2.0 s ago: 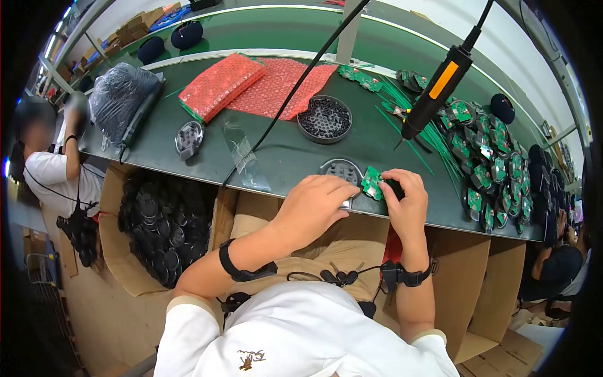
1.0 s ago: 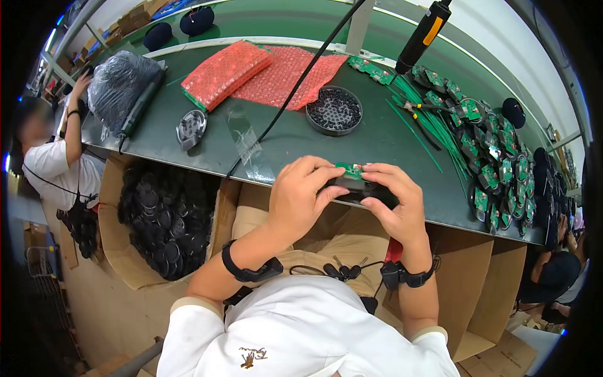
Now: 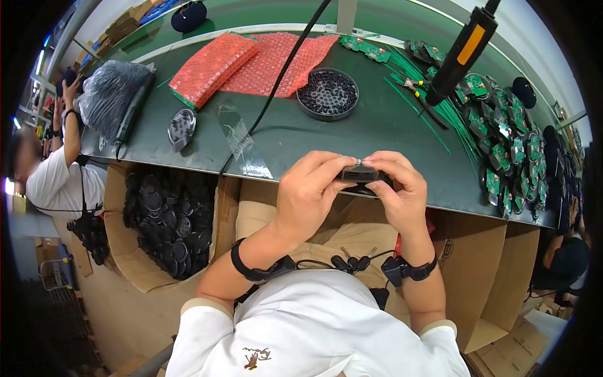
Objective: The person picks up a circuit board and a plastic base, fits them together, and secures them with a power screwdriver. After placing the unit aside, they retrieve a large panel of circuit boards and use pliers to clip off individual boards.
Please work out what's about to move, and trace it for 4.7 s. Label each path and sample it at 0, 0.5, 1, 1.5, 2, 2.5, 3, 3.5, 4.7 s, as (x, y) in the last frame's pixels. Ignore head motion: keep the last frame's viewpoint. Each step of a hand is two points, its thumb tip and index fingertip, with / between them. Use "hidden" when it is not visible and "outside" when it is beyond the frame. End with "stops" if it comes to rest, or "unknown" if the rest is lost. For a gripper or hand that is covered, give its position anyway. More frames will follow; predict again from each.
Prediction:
left hand: (345, 178)/(351, 158) (349, 177)/(356, 156) (351, 176)/(358, 152) (344, 175)/(359, 152) (348, 177)/(362, 152) (346, 180)/(362, 155) (348, 181)/(358, 157) (346, 178)/(352, 159) (340, 166)/(348, 152)
right hand: (365, 184)/(367, 163) (366, 184)/(369, 163) (367, 183)/(369, 161) (367, 186)/(369, 164) (367, 186)/(371, 165) (379, 172)/(371, 167) (377, 171)/(370, 168) (370, 191)/(369, 169) (370, 176)/(368, 155)

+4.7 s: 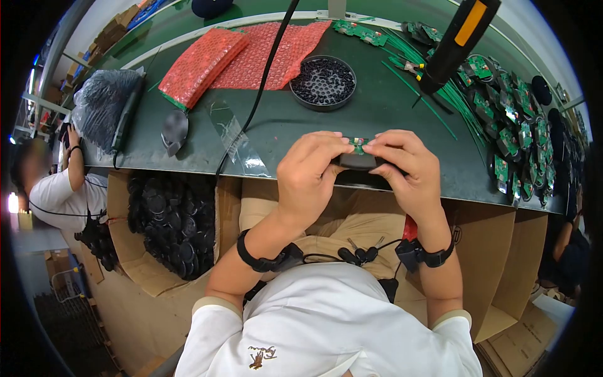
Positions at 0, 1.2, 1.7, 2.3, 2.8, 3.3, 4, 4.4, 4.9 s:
green circuit board: (358, 144) (356, 161) (355, 162) (353, 162) (353, 162) (356, 162) (364, 156) stops
black and orange power screwdriver: (459, 42) (459, 42) (459, 42) (459, 42) (459, 42) (459, 42) (459, 42) (413, 7) (457, 53)
left hand: (340, 160)/(347, 146) (354, 211)/(353, 176) (360, 208)/(353, 170) (358, 207)/(355, 170) (357, 207)/(355, 172) (359, 201)/(358, 168) (330, 93)/(329, 87) (327, 87)/(327, 82) (356, 154)/(358, 144)
right hand: (373, 169)/(370, 147) (369, 153)/(382, 158) (368, 156)/(380, 158) (369, 159)/(380, 158) (371, 154)/(380, 154) (372, 152)/(381, 152) (434, 56)/(446, 43) (387, 25)/outside (424, 58)/(410, 20)

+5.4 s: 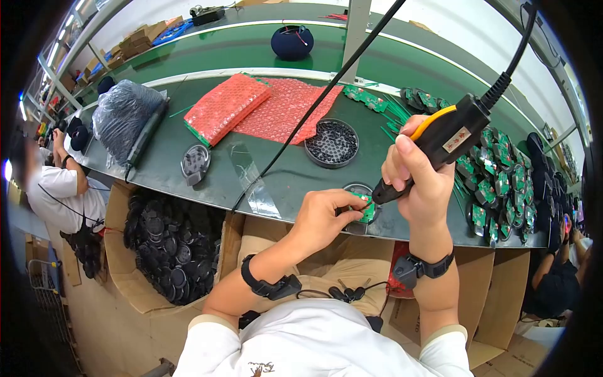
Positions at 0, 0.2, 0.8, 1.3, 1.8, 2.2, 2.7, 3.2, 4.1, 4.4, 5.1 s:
green circuit board: (361, 207) (361, 207) (359, 207) (360, 206) (360, 206) (360, 206) (360, 207) (385, 225) (530, 224) (532, 208) hidden
round black plastic base: (359, 205) (359, 205) (359, 204) (359, 204) (358, 204) (358, 204) (359, 206) (385, 231) (528, 226) (530, 211) hidden
black and orange power screwdriver: (434, 147) (438, 151) (426, 148) (410, 141) (404, 139) (398, 143) (436, 130) (446, 100) stops
left hand: (360, 214)/(365, 203) (361, 214)/(364, 203) (358, 239)/(356, 208) (356, 237)/(354, 209) (356, 237)/(354, 209) (355, 236)/(354, 209) (348, 232)/(354, 210) (370, 231)/(373, 222) (337, 189)/(341, 183) (336, 188)/(340, 184) (306, 197)/(310, 189)
right hand: (398, 138)/(403, 127) (401, 143)/(406, 130) (382, 143)/(391, 132) (367, 139)/(378, 128) (360, 142)/(370, 129) (355, 148)/(365, 137) (407, 131)/(420, 102) (389, 236)/(396, 226) (533, 222)/(536, 224) (528, 225)/(530, 221) (422, 207)/(423, 204)

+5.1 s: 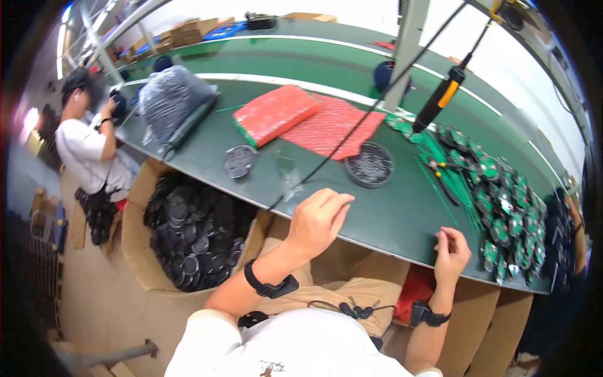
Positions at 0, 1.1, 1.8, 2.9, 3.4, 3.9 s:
round black plastic base: (239, 161) (347, 199) stops
green circuit board: (408, 131) (408, 131) (414, 127) (382, 274) (386, 283) (387, 269)
green circuit board: (393, 122) (393, 122) (399, 119) (359, 270) (355, 276) (290, 147)
left hand: (343, 207)/(348, 200) (346, 223)/(350, 211) (354, 230)/(351, 211) (358, 268)/(361, 257) (359, 278)/(366, 268) (290, 142)/(290, 130)
right hand: (441, 234)/(442, 232) (436, 237)/(438, 233) (412, 136)/(419, 126) (368, 268)/(376, 270) (378, 278)/(383, 277) (389, 271)/(390, 259)

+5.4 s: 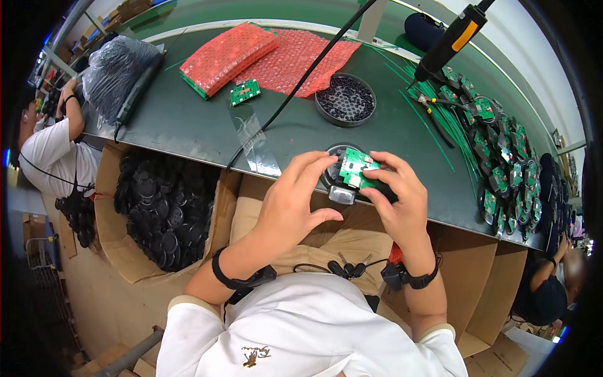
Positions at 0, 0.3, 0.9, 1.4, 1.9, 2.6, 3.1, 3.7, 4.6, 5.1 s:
round black plastic base: (343, 172) (343, 174) (354, 176) (365, 172) (366, 174) (368, 177) (367, 176) (368, 177) (360, 174) (358, 174)
green circuit board: (358, 168) (347, 171) (355, 157) (365, 159) (367, 160) (369, 161) (368, 161) (370, 164) (362, 177) (360, 176)
left hand: (336, 209)/(334, 160) (332, 205)/(336, 168) (347, 185)/(345, 159) (353, 177)/(357, 152) (350, 174)/(359, 153) (355, 177)/(359, 157) (357, 176)/(360, 158) (357, 174)/(360, 160) (354, 215)/(355, 181) (356, 216)/(357, 180)
right hand: (364, 191)/(371, 171) (357, 190)/(357, 174) (367, 186)/(364, 165) (371, 181)/(371, 160) (372, 180)/(373, 159) (376, 178)/(377, 162) (373, 180)/(374, 162) (374, 185)/(376, 166) (378, 195)/(376, 173) (375, 166)/(383, 168)

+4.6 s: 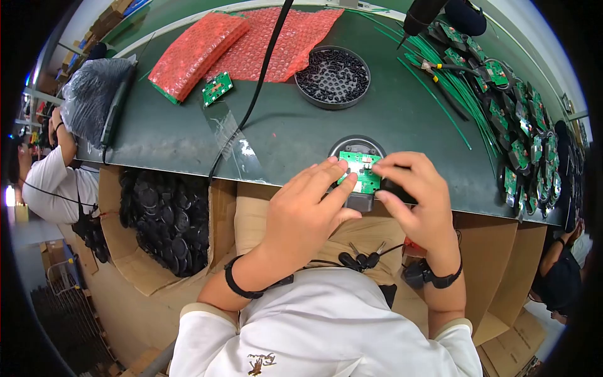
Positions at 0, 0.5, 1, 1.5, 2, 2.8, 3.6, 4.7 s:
black and orange power screwdriver: (423, 14) (423, 14) (423, 14) (458, 5) (515, 74) (513, 80) (493, 85) (454, 82)
left hand: (355, 216)/(352, 178) (357, 217)/(354, 176) (346, 191)/(347, 163) (334, 74)/(331, 72) (342, 75)/(343, 73) (341, 170)/(348, 159) (345, 172)/(349, 157) (359, 216)/(353, 176)
right hand: (382, 191)/(377, 166) (376, 154)/(386, 156) (394, 149)/(401, 151) (438, 29)/(453, 9) (469, 78)/(468, 47) (467, 54)/(429, 26) (413, 59)/(408, 38) (362, 78)/(372, 55)

